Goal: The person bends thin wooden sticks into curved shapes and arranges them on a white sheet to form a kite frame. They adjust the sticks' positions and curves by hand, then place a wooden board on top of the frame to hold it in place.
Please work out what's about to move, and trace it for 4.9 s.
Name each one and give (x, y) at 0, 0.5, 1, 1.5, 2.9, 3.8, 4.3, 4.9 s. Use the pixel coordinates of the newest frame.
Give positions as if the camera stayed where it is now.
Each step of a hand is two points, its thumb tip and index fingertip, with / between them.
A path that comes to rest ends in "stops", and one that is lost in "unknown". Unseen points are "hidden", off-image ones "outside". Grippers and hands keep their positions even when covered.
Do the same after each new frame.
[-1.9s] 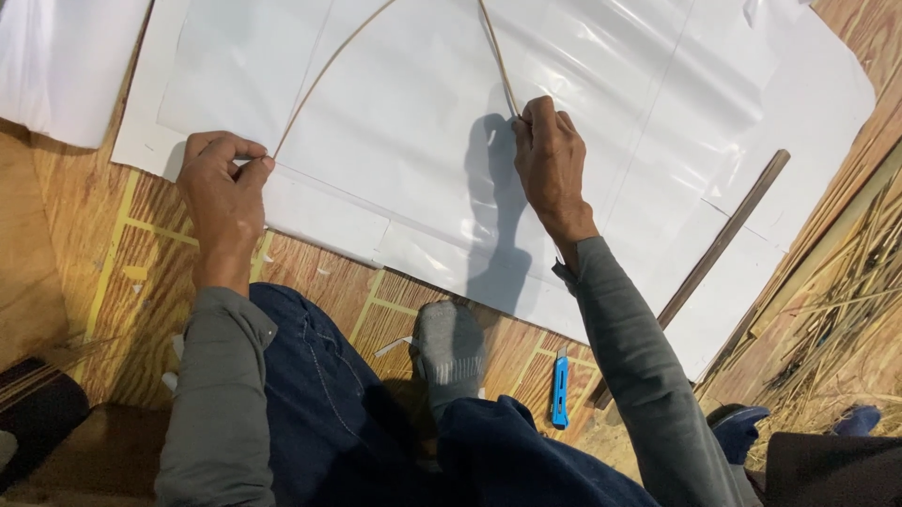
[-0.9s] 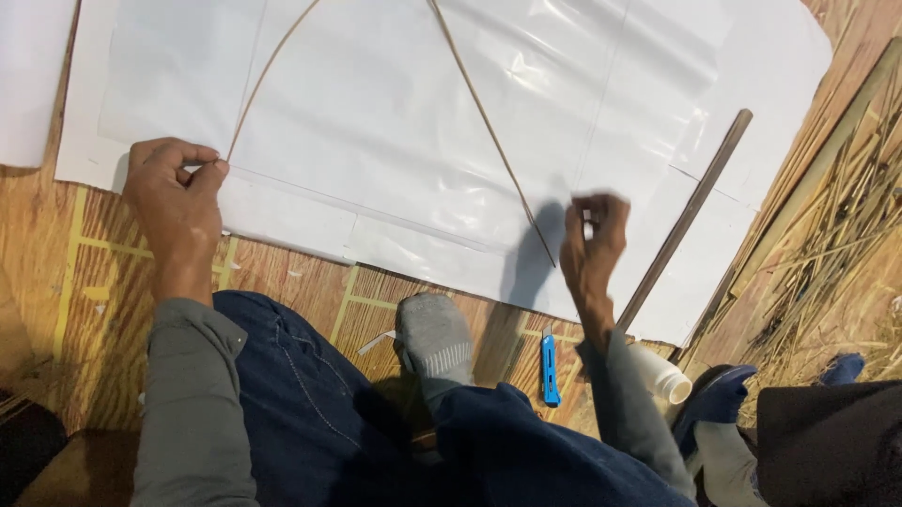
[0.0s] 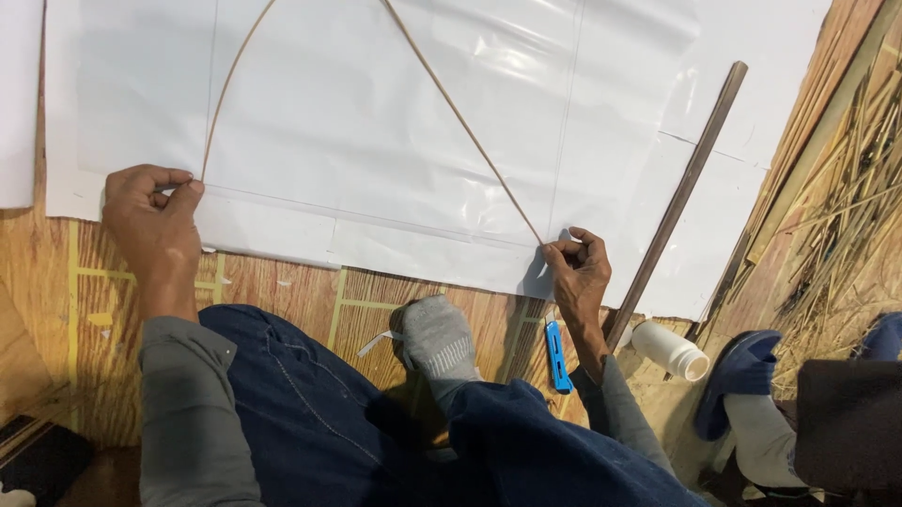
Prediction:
straight thin bamboo stick: (444, 96) (443, 93) (428, 73) (422, 61) (409, 66) (421, 84) (413, 71) (408, 61)
curved thin bamboo stick: (257, 25) (259, 22) outside outside stops
left hand: (195, 184)/(188, 178) (195, 184)/(190, 178) (186, 187)/(190, 178) (534, 251)/(531, 192) (439, 83)/outside (441, 77)/outside (441, 74)/(399, 2) (439, 79)/outside
right hand: (550, 248)/(569, 232) (548, 245)/(569, 231) (547, 244)/(584, 228) (550, 249)/(586, 231) (556, 244)/(584, 227) (487, 160)/(529, 129) (532, 230)/(577, 214) (463, 109)/(497, 90)

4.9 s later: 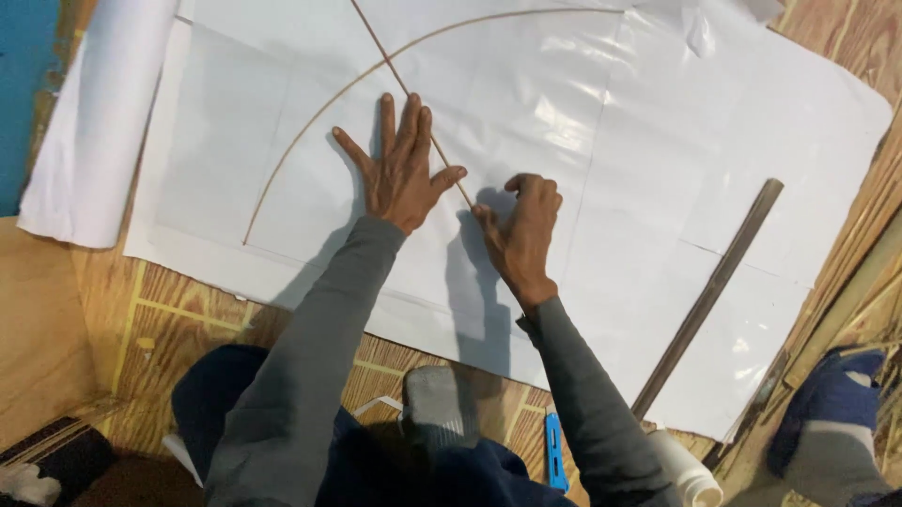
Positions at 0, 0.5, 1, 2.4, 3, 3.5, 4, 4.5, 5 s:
straight thin bamboo stick: (440, 152) (425, 129) (427, 134) (427, 129) (431, 141) (436, 144) (440, 161) stops
left hand: (465, 171)/(426, 107) (437, 118)/(411, 74) (403, 63)/(361, 8) (394, 50)/outside (394, 47)/outside (398, 47)/outside (410, 71)/(394, 14) (466, 191)/(441, 133) (487, 215)/(456, 157)
right hand: (476, 204)/(509, 191) (461, 183)/(488, 148) (455, 185)/(489, 156) (481, 228)/(527, 214) (529, 310)/(572, 301) (536, 328)/(584, 318) (570, 361)/(589, 350) (552, 339)/(588, 326) (505, 254)/(563, 219)

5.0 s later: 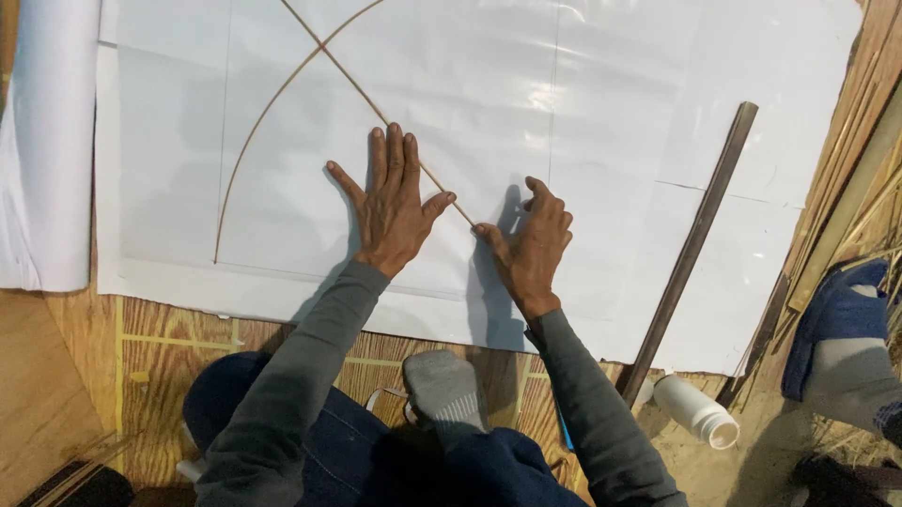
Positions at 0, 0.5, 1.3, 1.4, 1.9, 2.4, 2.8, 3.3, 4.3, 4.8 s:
straight thin bamboo stick: (399, 138) (397, 141) (383, 130) (380, 126) (386, 133) (391, 137) (390, 140) (391, 143) (390, 137) (399, 143)
left hand: (452, 190)/(410, 136) (400, 143)/(352, 84) (308, 40)/outside (296, 30)/outside (277, 12)/outside (301, 26)/outside (303, 32)/outside (304, 32)/outside (389, 105)/(330, 22) (416, 134)/(364, 57)
right hand: (480, 228)/(532, 181) (556, 304)/(604, 286) (548, 316)/(577, 329) (550, 319)/(575, 329) (558, 309)/(589, 324) (553, 309)/(584, 317) (551, 311)/(585, 322) (550, 313)/(584, 325) (460, 201)/(506, 178) (455, 210)/(506, 179)

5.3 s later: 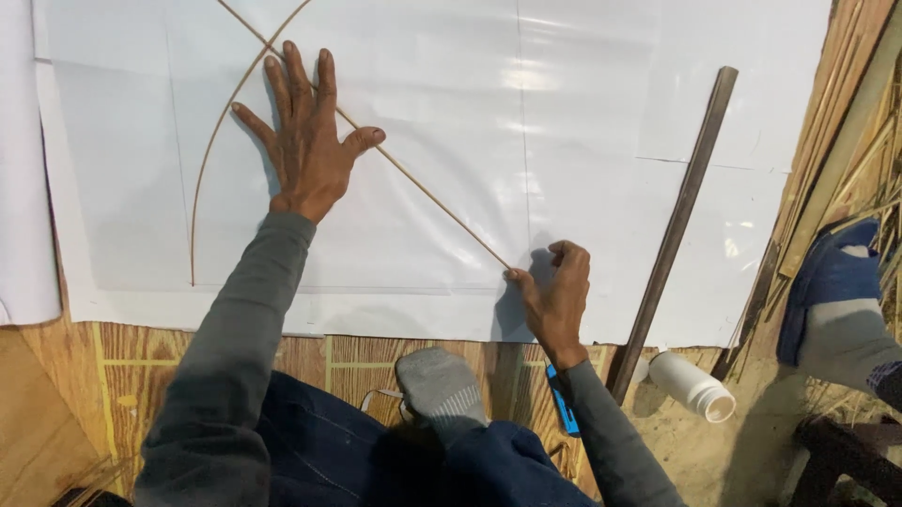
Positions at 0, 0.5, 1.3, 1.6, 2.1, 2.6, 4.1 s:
curved thin bamboo stick: (268, 45) (268, 45) (268, 45) (268, 45) (268, 45) (268, 45) (262, 65)
translucent white plastic sheet: (352, 141) (352, 141) (352, 141) (352, 141) (352, 141) (361, 158) (360, 155)
left hand: (377, 126)/(322, 54) (476, 257)/(475, 208) (444, 276)/(432, 227) (222, 276)/(177, 258) (124, 277)/(70, 281) (142, 267)/(88, 269) (141, 268)/(124, 264)
right hand: (510, 269)/(551, 251) (592, 382)/(610, 378) (618, 394)/(640, 377) (614, 394)/(639, 377) (583, 393)/(613, 372) (575, 379)/(597, 362) (597, 288)/(637, 270)

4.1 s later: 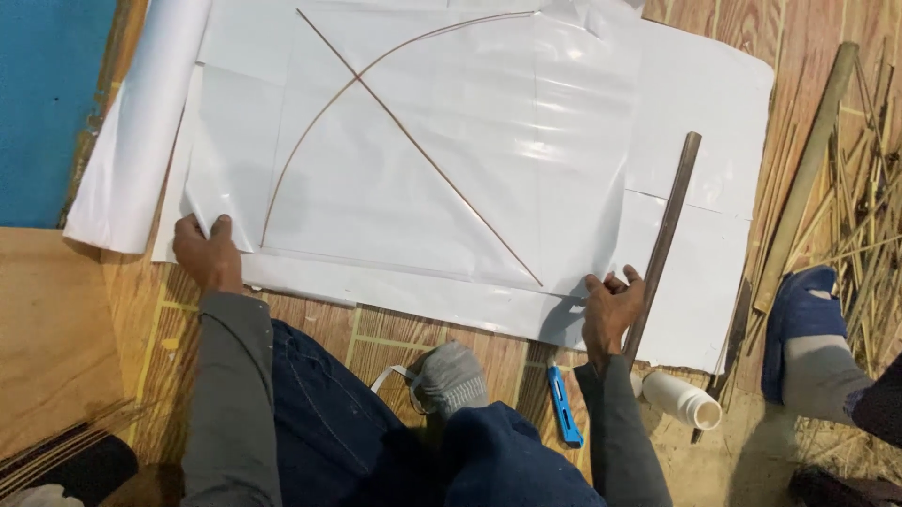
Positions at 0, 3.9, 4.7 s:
straight thin bamboo stick: (417, 146) (570, 171) (570, 171)
curved thin bamboo stick: (357, 76) (477, 17) (477, 17)
translucent white plastic sheet: (413, 148) (577, 152) (577, 152)
plywood board: (59, 331) hidden (587, 178)
right hand: (593, 276)/(626, 267) (499, 317)/(497, 243) (655, 344)/(662, 357)

